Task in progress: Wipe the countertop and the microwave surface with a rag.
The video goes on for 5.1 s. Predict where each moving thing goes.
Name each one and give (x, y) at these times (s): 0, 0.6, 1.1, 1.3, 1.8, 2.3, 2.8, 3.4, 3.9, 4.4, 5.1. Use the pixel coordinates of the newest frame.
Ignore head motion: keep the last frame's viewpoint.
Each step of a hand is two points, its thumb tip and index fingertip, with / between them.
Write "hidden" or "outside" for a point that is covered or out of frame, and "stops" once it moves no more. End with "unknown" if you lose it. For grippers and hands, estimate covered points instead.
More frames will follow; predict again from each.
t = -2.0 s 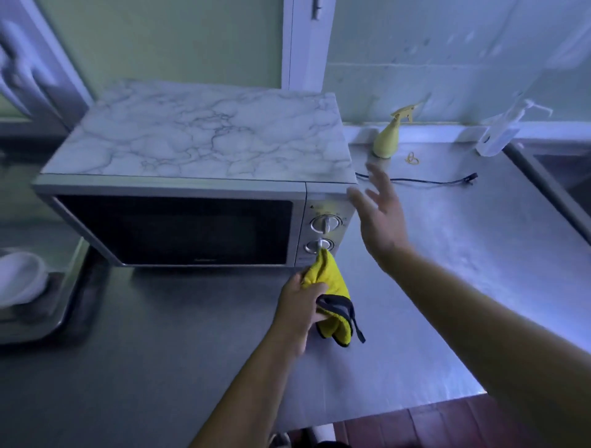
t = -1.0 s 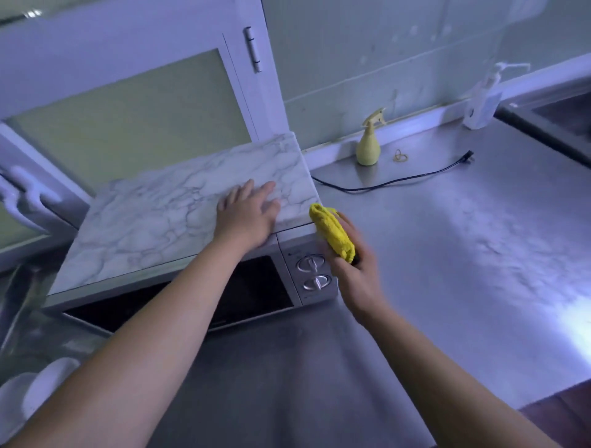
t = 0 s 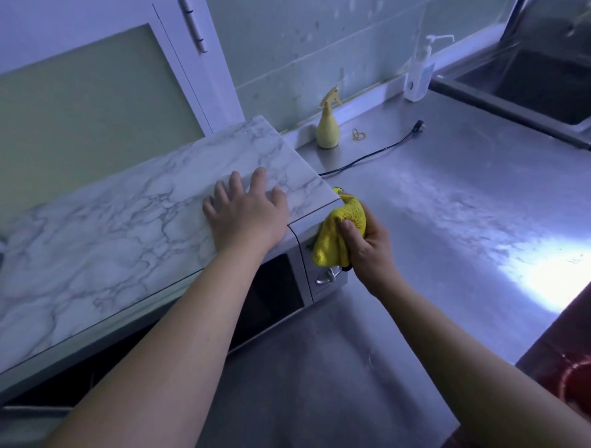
yellow rag with black trim: (336, 231) (349, 284) (400, 223) (374, 224) (343, 290) (428, 298) (450, 281) stops
microwave with marble-patterned top: (171, 254) (171, 254) (171, 254) (171, 254) (171, 254) (171, 254) (171, 254) (191, 262) (198, 258) (218, 269) (285, 304)
left hand: (271, 188)/(260, 169) (273, 190)/(261, 171) (274, 189)/(258, 173) (274, 189)/(258, 172) (272, 189)/(258, 173) (274, 189)/(254, 176) (220, 267)/(164, 258) (172, 261)/(177, 284) (174, 257)/(176, 276) (145, 298)/(165, 300) outside
right hand: (338, 219)/(338, 199) (340, 291)/(338, 260) (398, 232)/(380, 208) (359, 184)/(336, 181) (339, 253)/(327, 252) (402, 261)/(396, 265) (388, 202)/(384, 208) (225, 136)/(241, 124) (237, 131)/(254, 126) (291, 170)/(315, 156) (424, 323)/(440, 292)

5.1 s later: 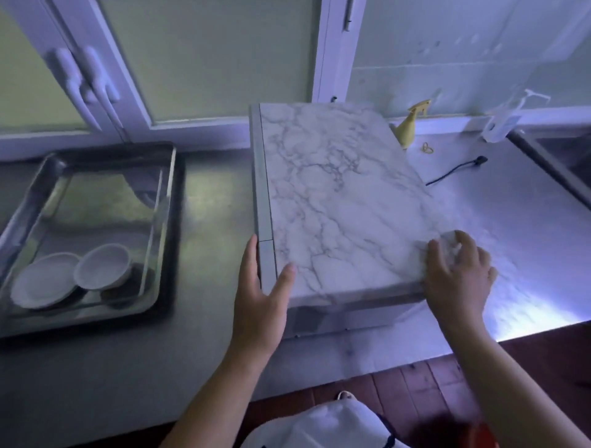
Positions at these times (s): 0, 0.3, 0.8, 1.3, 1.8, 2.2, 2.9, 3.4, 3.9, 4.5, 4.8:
yellow rag with black trim: (456, 262) (456, 262) (456, 262) (456, 262) (448, 278) (451, 288) (388, 300) (410, 305) (447, 299) (460, 204) (419, 196)
microwave with marble-patterned top: (342, 212) (339, 211) (336, 171) (333, 161) stops
left hand: (289, 264)/(255, 231) (271, 255)/(254, 233) (288, 185)/(272, 170) (289, 170)/(278, 159) (328, 299)/(329, 296) (454, 309)/(436, 279) (387, 267)/(399, 264) (430, 253)/(429, 250) (480, 202)/(466, 210) (365, 159)/(356, 139) (363, 159)/(359, 137)
right hand: (435, 243)/(452, 235) (444, 255)/(435, 235) (426, 179)/(412, 171) (421, 169)/(409, 162) (446, 280)/(458, 278) (452, 279)/(455, 284) (402, 307)/(396, 321) (387, 309)/(431, 267) (458, 274)/(461, 272) (446, 196)/(459, 183) (395, 190)/(427, 175)

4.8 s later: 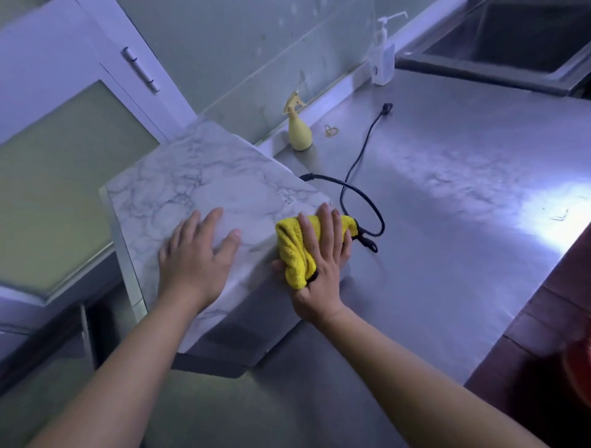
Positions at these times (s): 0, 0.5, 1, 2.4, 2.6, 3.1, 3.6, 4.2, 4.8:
yellow rag with black trim: (307, 246) (340, 273) (366, 212) (294, 244) (290, 254) (341, 269) (274, 277) (294, 257) (330, 277)
right hand: (279, 254)/(304, 210) (341, 246)/(336, 256) (353, 194)/(356, 177) (258, 264)/(282, 225) (257, 275)/(273, 246) (337, 261)/(355, 246) (275, 293)/(281, 259) (296, 253)/(318, 236) (333, 273)/(352, 264)

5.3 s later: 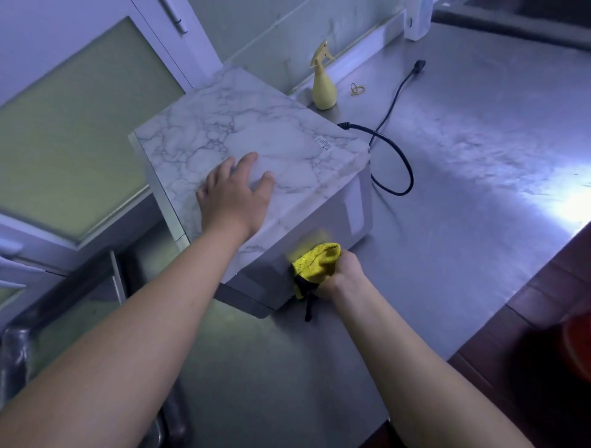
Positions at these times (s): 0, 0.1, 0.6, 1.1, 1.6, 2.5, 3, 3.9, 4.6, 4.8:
yellow rag with black trim: (315, 266) (322, 271) (365, 208) (322, 204) (316, 190) (314, 271) (248, 303) (325, 185) (212, 305) (252, 313)
left hand: (266, 173)/(253, 154) (264, 173)/(251, 154) (262, 172)/(253, 153) (260, 173)/(253, 152) (262, 175)/(252, 153) (262, 174)/(253, 153) (261, 173)/(253, 153) (223, 195)/(221, 170) (217, 192)/(220, 170) (217, 192)/(222, 172)
right hand: (333, 254)/(329, 249) (344, 262)/(335, 263) (390, 176)/(372, 162) (323, 196)/(357, 169) (297, 178)/(340, 145) (328, 252)/(351, 248) (266, 287)/(265, 291) (311, 185)/(356, 158) (194, 301)/(230, 293) (229, 318)/(271, 303)

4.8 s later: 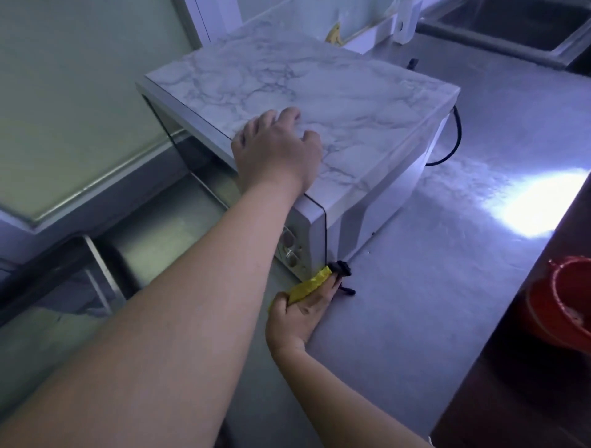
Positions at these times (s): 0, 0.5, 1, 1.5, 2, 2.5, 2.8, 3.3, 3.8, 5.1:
yellow rag with black trim: (313, 282) (401, 347) (434, 262) (414, 194) (321, 314) (470, 240) (476, 265) (460, 277) (438, 295) (430, 282)
right hand: (284, 292)/(336, 269) (427, 344)/(392, 313) (432, 248)/(421, 253) (411, 204)/(415, 175) (325, 321)/(320, 285) (484, 247)/(459, 238) (484, 237)/(455, 249) (480, 323)/(430, 299) (447, 291)/(421, 277) (418, 273)/(430, 234)

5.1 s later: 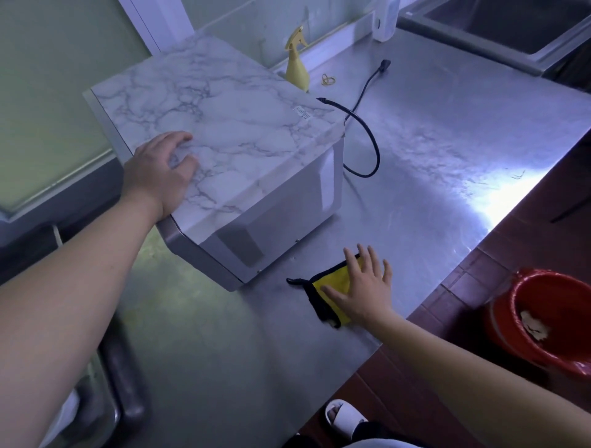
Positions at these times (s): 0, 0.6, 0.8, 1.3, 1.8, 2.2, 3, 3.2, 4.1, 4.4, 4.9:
yellow rag with black trim: (334, 291) (330, 297) (317, 312) (353, 291) (319, 160) (219, 236) (343, 172) (314, 198) (360, 188) (342, 204) (237, 286)
right hand: (321, 283)/(345, 246) (321, 302)/(333, 274) (321, 313)/(320, 287) (356, 299)/(359, 271) (314, 177)/(318, 143) (214, 261)/(226, 212) (345, 167)/(350, 161) (314, 203)/(319, 187) (358, 184)/(364, 176) (338, 199)/(345, 197) (240, 272)/(248, 270)

